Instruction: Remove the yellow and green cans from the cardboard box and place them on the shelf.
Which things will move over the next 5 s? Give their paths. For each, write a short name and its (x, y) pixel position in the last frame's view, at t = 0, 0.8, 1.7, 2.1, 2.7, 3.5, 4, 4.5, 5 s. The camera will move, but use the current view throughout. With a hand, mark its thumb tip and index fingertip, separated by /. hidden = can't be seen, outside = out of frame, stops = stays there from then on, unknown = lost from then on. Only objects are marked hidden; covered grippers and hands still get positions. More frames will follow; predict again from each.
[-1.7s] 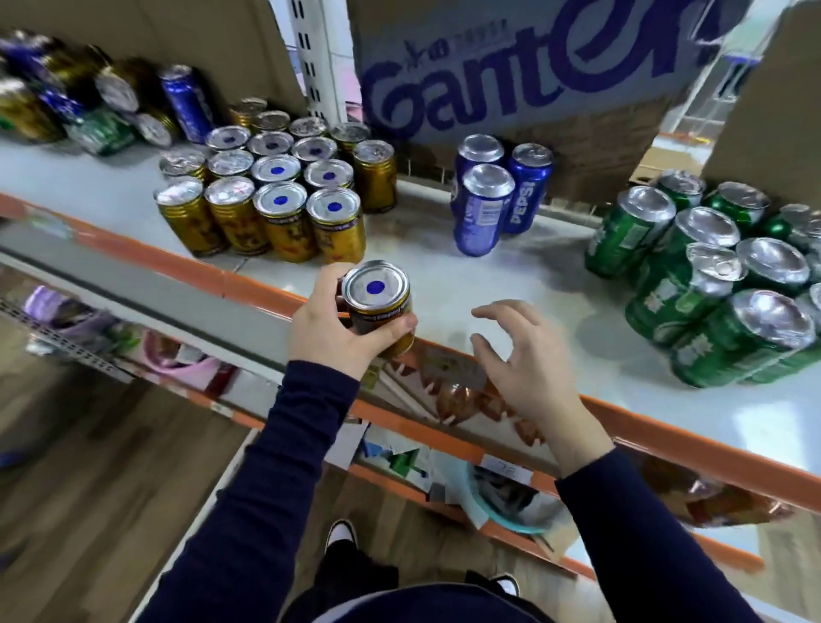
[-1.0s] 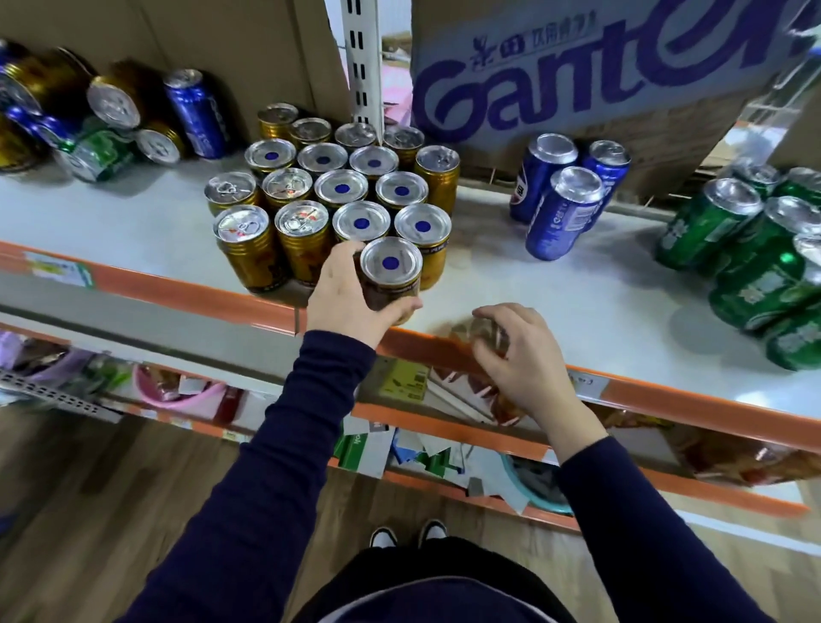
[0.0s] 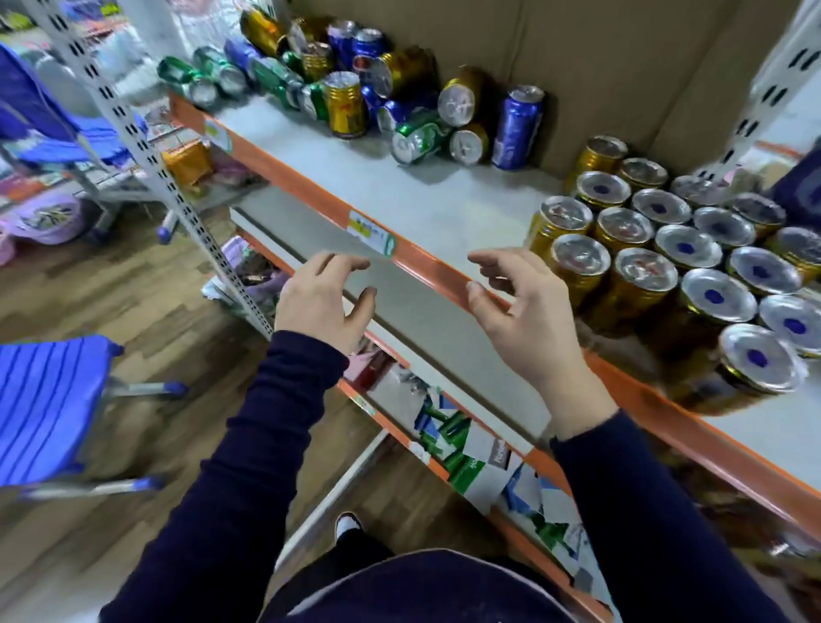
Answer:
gold can: (344, 104) (344, 104) (351, 134) (369, 155) (466, 242) (573, 177) (548, 180) (545, 192) (545, 192)
green Sprite can: (316, 100) (316, 100) (327, 80) (316, 68) (403, 153) (471, 164) (460, 119) (521, 82) (776, 155)
left hand: (362, 285)/(359, 264) (279, 144)/(280, 134) (333, 108)/(325, 74) (313, 83)/(321, 69) (427, 158)/(437, 134) (503, 166)/(497, 144) (490, 118)/(480, 107) (561, 79)/(549, 73) outside
right hand: (469, 282)/(469, 256) (355, 137)/(359, 116) (329, 123)/(375, 102) (346, 144)/(390, 131) (442, 224)/(507, 216) (557, 163)/(622, 146) (526, 176)/(572, 150) (608, 201)/(630, 178) outside

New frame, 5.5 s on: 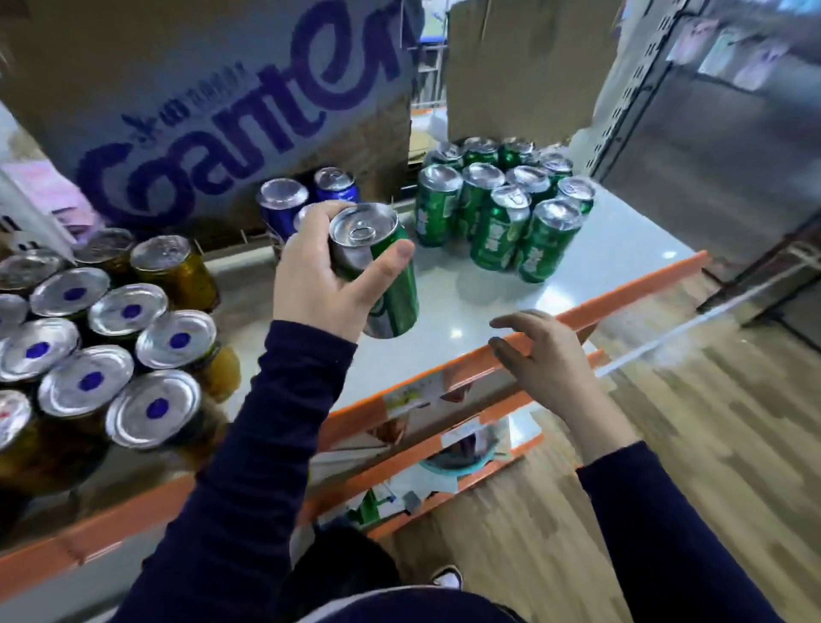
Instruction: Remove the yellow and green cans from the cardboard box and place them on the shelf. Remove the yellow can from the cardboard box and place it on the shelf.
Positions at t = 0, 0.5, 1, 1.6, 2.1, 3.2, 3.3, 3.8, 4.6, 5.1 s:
green Sprite can: (376, 267) (447, 237) (457, 223) stops
left hand: (407, 239)/(364, 214) (481, 224)/(439, 205) (484, 218)/(438, 188) (389, 432)/(367, 426) outside outside outside outside outside outside
right hand: (492, 341)/(490, 323) (537, 310)/(530, 297) (542, 308)/(535, 294) (481, 357)/(468, 351) outside outside outside outside outside outside

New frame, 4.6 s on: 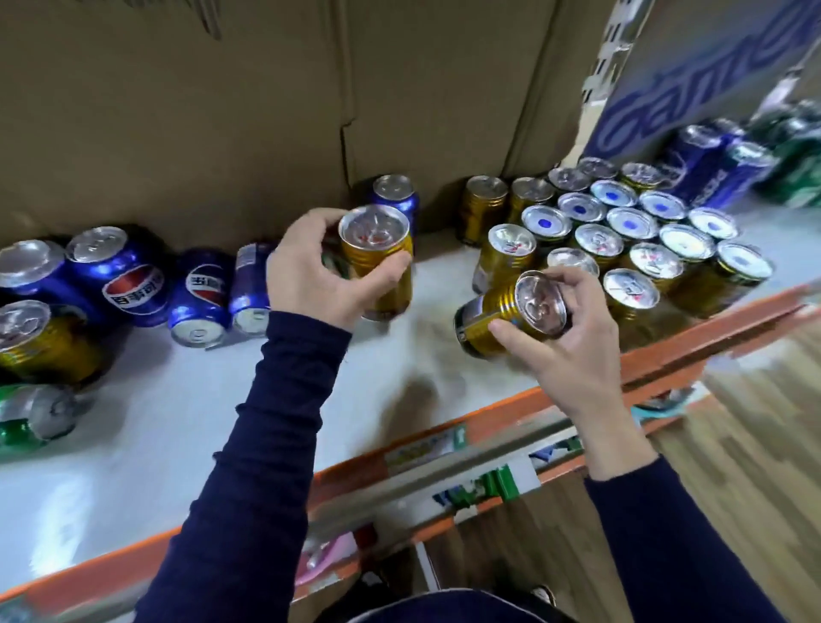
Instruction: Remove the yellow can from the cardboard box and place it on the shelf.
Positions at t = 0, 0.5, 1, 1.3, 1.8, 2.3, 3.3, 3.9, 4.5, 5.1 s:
gold can: (511, 315) outside outside outside outside outside (715, 286) (693, 288) stops
gold can: (377, 259) (768, 296) outside outside (725, 179) (706, 200) stops
left hand: (403, 250)/(358, 222) outside/(764, 246) outside outside (750, 167)/(689, 151) (705, 188)/(671, 176) (637, 268)/(604, 249) (641, 277)/(611, 255) (585, 354)/(538, 339) (334, 498)/(299, 481)
right hand: (492, 324)/(542, 274) outside outside outside outside outside/(819, 177) (710, 316)/(689, 255) (692, 312)/(681, 245) (642, 319)/(620, 291) (398, 420)/(382, 400)

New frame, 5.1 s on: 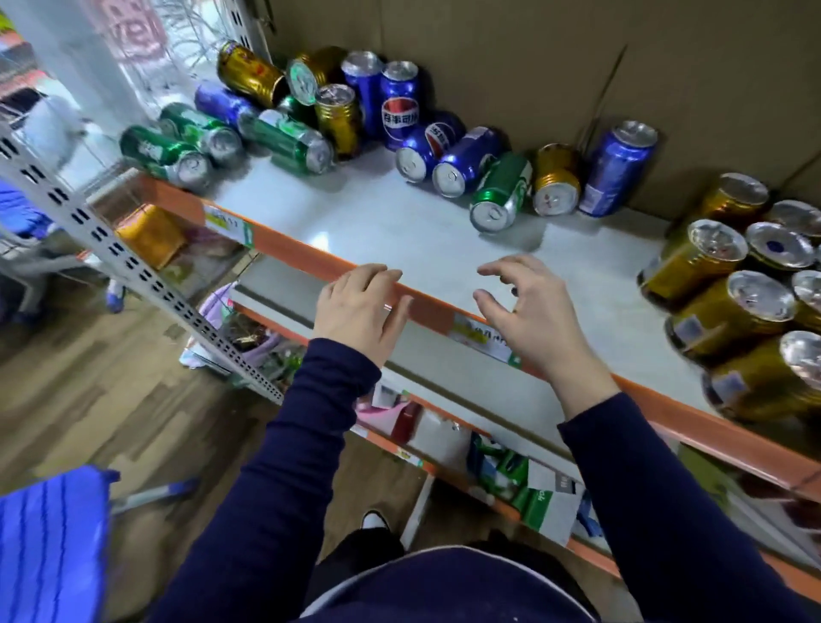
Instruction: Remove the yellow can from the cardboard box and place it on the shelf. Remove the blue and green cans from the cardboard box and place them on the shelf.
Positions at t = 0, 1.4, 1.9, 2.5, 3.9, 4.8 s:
green Sprite can: (500, 191) (498, 208) (498, 212) (618, 398) outside outside
blue Pepsi can: (427, 146) (429, 143) (401, 157) (516, 297) outside outside
left hand: (401, 294)/(392, 274) (424, 192)/(430, 141) (400, 160)/(403, 118) (558, 250)/(555, 274) outside outside
right hand: (478, 293)/(478, 274) (483, 204)/(526, 172) (463, 213)/(526, 189) (624, 359)/(692, 378) outside outside

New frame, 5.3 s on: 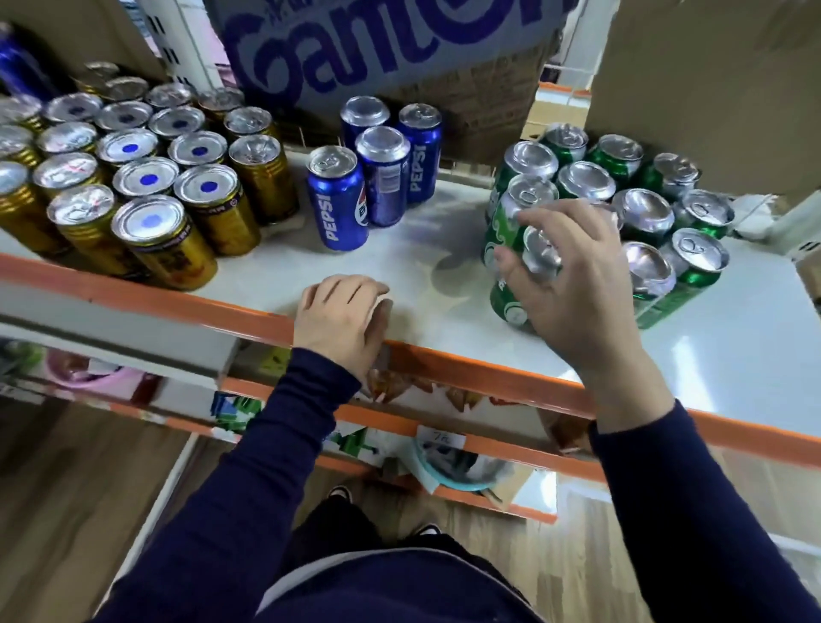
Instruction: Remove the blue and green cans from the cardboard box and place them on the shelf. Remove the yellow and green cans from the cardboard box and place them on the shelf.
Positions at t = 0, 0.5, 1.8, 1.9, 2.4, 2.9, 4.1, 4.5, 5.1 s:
gold can: outside outside outside outside outside outside outside outside (53, 88)
left hand: (385, 299)/(380, 294) outside/(1, 406) outside outside outside outside outside outside (46, 75)/(61, 76)
right hand: (501, 246)/(522, 216) (150, 356)/(145, 333) outside outside outside outside outside outside outside

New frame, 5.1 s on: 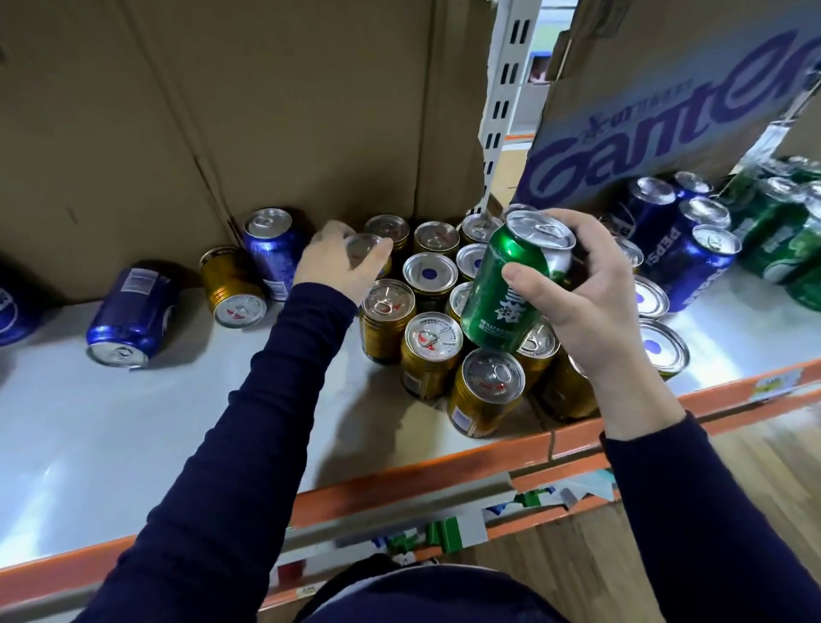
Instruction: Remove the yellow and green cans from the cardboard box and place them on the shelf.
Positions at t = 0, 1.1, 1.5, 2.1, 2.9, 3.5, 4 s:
green Sprite can: (516, 280) outside outside outside outside outside outside
left hand: (387, 247)/(356, 242) outside/(798, 289) outside/(809, 290) outside outside outside/(813, 309) outside/(810, 381)
right hand: (505, 266)/(527, 222) outside outside outside outside outside outside

